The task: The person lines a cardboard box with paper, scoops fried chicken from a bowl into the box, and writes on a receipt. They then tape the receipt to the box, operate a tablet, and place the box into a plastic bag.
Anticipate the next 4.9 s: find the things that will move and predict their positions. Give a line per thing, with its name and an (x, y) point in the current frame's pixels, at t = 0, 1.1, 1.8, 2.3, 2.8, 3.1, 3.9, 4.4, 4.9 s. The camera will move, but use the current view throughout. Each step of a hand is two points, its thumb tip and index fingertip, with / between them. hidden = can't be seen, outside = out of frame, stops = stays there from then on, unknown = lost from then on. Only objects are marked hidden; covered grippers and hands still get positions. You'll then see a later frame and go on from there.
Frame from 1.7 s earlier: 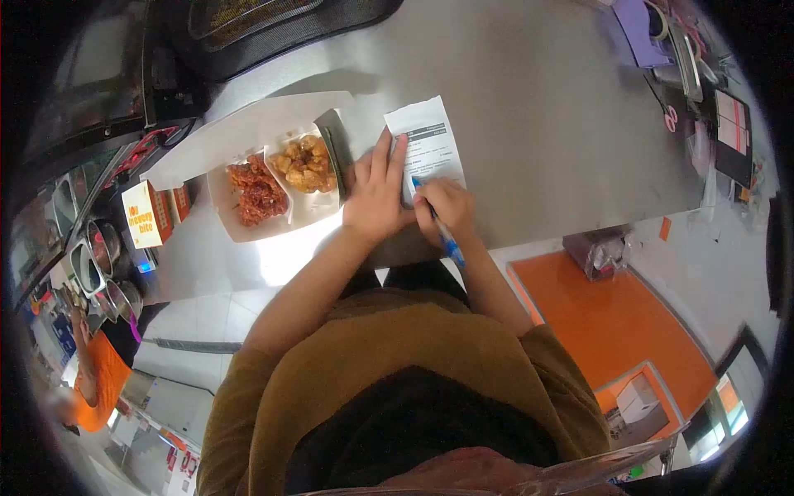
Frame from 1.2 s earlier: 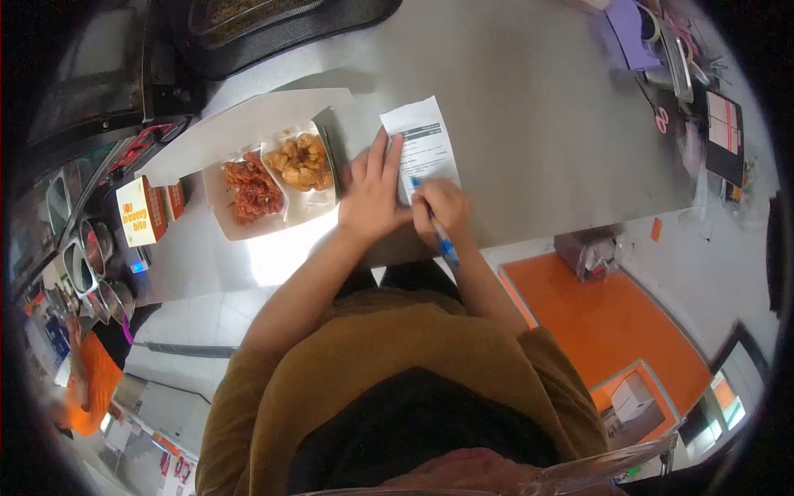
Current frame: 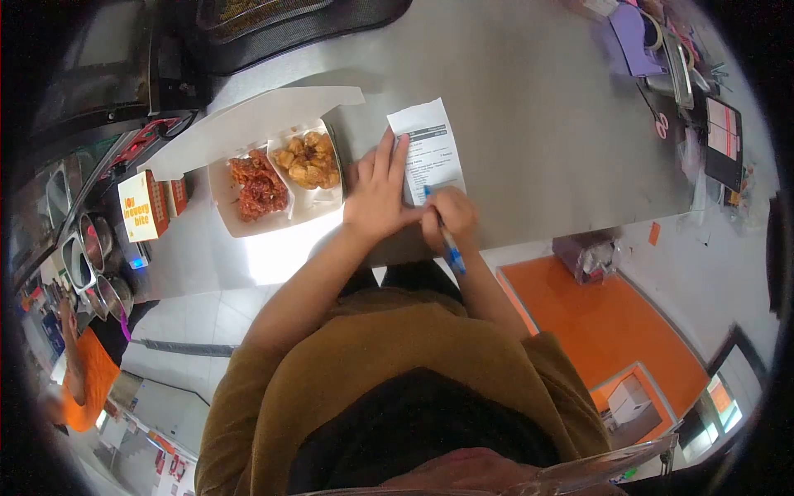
large cardboard chicken box: (275, 176) (275, 176) (275, 176) (275, 176) (275, 176) (275, 176) (271, 187) (260, 200) (290, 193)
white paper receipt: (426, 150) (429, 157) (429, 154) (427, 152) (412, 198) (412, 198) (412, 198) (412, 198) (407, 179)
blue pen: (445, 232) (502, 223) (495, 219) (452, 229) (438, 156) (481, 115) stops
left hand: (424, 206)/(401, 136) (435, 211)/(399, 134) (438, 211)/(419, 139) (426, 210)/(418, 140) (419, 264)/(413, 191) (169, 192)/(130, 178) (239, 207)/(197, 173) (248, 260)/(230, 200) (308, 258)/(272, 221)
right hand: (431, 205)/(431, 204) (487, 204)/(488, 201) (480, 198)/(479, 197) (440, 206)/(443, 209) (449, 172)/(437, 151) (355, 135)/(323, 97) (311, 184)/(300, 132) (315, 223)/(277, 188) (413, 178)/(443, 133)

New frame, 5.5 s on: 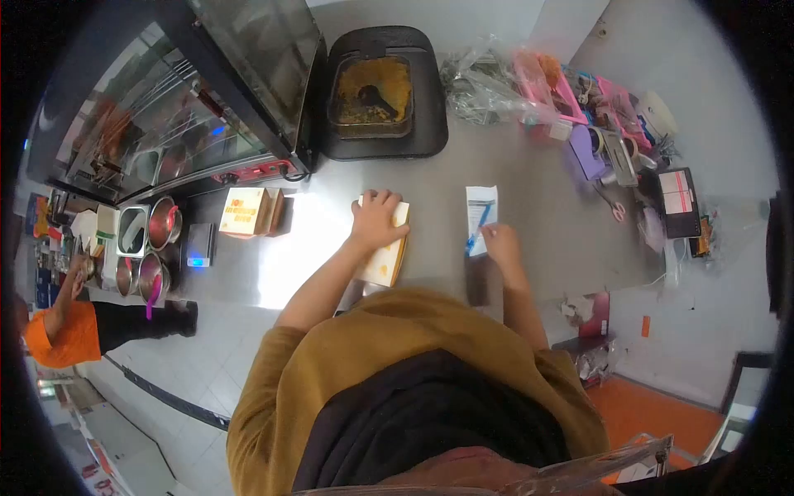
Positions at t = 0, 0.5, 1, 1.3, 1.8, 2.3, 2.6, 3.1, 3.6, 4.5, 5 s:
large cardboard chicken box: (385, 246) (384, 245) (378, 238) (377, 241) (386, 226) stops
white paper receipt: (481, 219) (508, 187) (394, 229) (389, 226) (399, 210) (400, 209) (401, 211) (400, 214) (397, 222) stops
purple tape dispenser: (588, 153) (588, 153) (588, 153) (589, 152) (582, 147) (570, 166) (568, 168) stops
left hand: (404, 229)/(398, 199) (405, 208)/(398, 203) (381, 254)/(378, 226) (383, 251)/(380, 223) (394, 236)/(391, 207) (399, 234)/(391, 204) (398, 234)/(391, 205) (397, 237)/(390, 209) (392, 244)/(387, 215) (395, 243)/(391, 213) (381, 233)/(386, 216)
right hand: (484, 229)/(486, 230) (490, 219)/(492, 189) (442, 224)/(457, 194) (584, 167)/(609, 175) (573, 156)/(592, 161) (570, 182)/(568, 180) (568, 184)/(565, 184) (567, 192)/(565, 193) (410, 218)/(418, 221) (469, 180)/(481, 173) (568, 177)/(562, 177)

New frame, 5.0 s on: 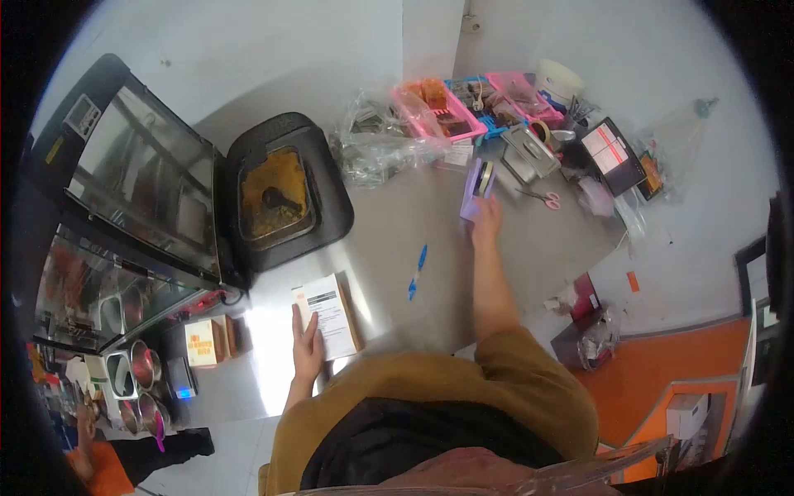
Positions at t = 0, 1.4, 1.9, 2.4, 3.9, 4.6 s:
large cardboard chicken box: (326, 319) (348, 288) (361, 274) stops
white paper receipt: (330, 316) (353, 280) (363, 265) stops
small square cardboard box: (202, 342) (210, 340) (312, 365) (310, 349) (323, 334) (323, 334)
small square cardboard box: (223, 337) (223, 337) (223, 337) (223, 337) (217, 336) (245, 347)
left hand: (317, 333)/(316, 315) (226, 353)/(191, 336) (314, 375)/(285, 367) (312, 348)/(291, 351) (207, 323)/(176, 332) (246, 343)/(235, 354)
right hand: (481, 198)/(476, 201) (341, 347)/(337, 339) (462, 215)/(475, 210) (476, 208)/(479, 204) (478, 182)/(472, 187) (457, 239)/(451, 243)

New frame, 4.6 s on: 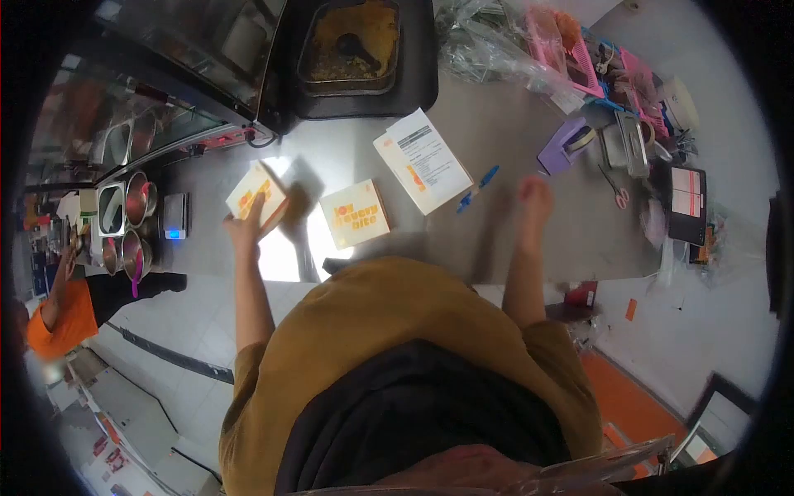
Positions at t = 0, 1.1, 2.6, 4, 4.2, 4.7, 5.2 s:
large cardboard chicken box: (422, 164) (422, 164) (333, 222) (624, 218) (629, 218) stops
white paper receipt: (428, 156) (428, 156) (342, 229) (626, 222) (632, 222) stops
small square cardboard box: (258, 198) (309, 274) hidden hidden hidden hidden hidden
left hand: (263, 197)/(244, 204) (300, 282)/(309, 263) (281, 213)/(286, 190) (621, 235)/(607, 211) (625, 231)/(613, 208) (627, 220)/(619, 194) (638, 246)/(647, 235)
right hand: (534, 181)/(526, 180) (333, 277)/(347, 265) (359, 221)/(373, 193) (683, 279)/(685, 276) (677, 276)/(675, 275) (685, 274)/(682, 273) (680, 269)/(677, 276)

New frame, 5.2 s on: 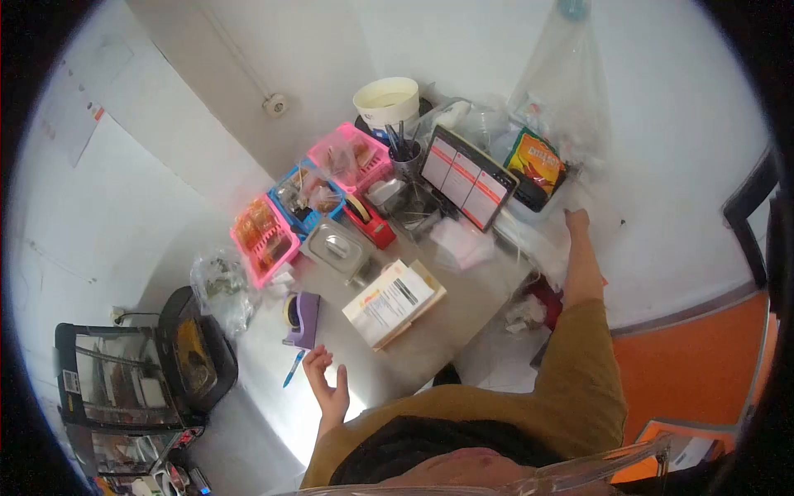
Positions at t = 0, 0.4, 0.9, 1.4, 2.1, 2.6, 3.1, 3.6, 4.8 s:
clear plastic bag: (553, 242) (557, 227) (324, 363) (321, 367) (304, 354) (305, 358) (304, 387) (299, 418) (331, 447)
left hand: (342, 368)/(330, 357) (341, 375)/(335, 367) (318, 382)/(310, 357) (280, 408)/(284, 399) (282, 388)/(287, 384) (279, 391)/(282, 384) (284, 414)/(291, 405) (244, 442)/(246, 435) (242, 463)/(248, 469)
right hand: (565, 206)/(575, 213) (589, 191)/(587, 195) (338, 415)/(328, 403) (415, 199)/(422, 180) (418, 196)/(430, 176) (413, 204)/(423, 183) (332, 395)/(317, 374) (343, 415)/(330, 412) (396, 404)/(437, 394)

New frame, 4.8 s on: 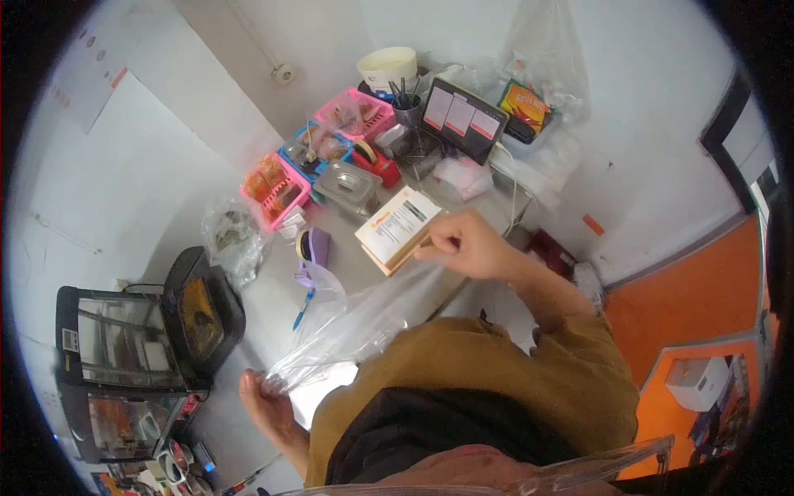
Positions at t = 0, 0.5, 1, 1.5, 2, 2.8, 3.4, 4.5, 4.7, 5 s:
large cardboard chicken box: (399, 228) (399, 228) (399, 228) (399, 228) (399, 228) (399, 228) (399, 228) (381, 233) (378, 293) (382, 314)
white paper receipt: (403, 228) (403, 228) (403, 228) (403, 228) (403, 228) (403, 228) (403, 228) (389, 235) (386, 294) (387, 317)
clear plastic bag: (354, 325) (370, 329) (371, 329) (324, 295) (393, 304) (405, 292) (394, 311) (392, 294) stops
left hand: (251, 372)/(257, 382) (297, 360)/(304, 362) (235, 379)/(245, 378) (237, 367)/(229, 356) (339, 367)/(337, 359) (358, 325)/(363, 327) (350, 343)/(331, 351) (354, 243)/(348, 248) (348, 308)/(341, 308) (344, 332)/(339, 331)
right hand: (421, 257)/(459, 245) (416, 285)/(412, 290) (480, 274)/(453, 254) (412, 267)/(394, 250) (428, 245)/(418, 250) (417, 291)/(416, 287) (418, 143)/(428, 131) (412, 215)/(415, 205) (408, 272)/(410, 253) (412, 284)/(420, 278)

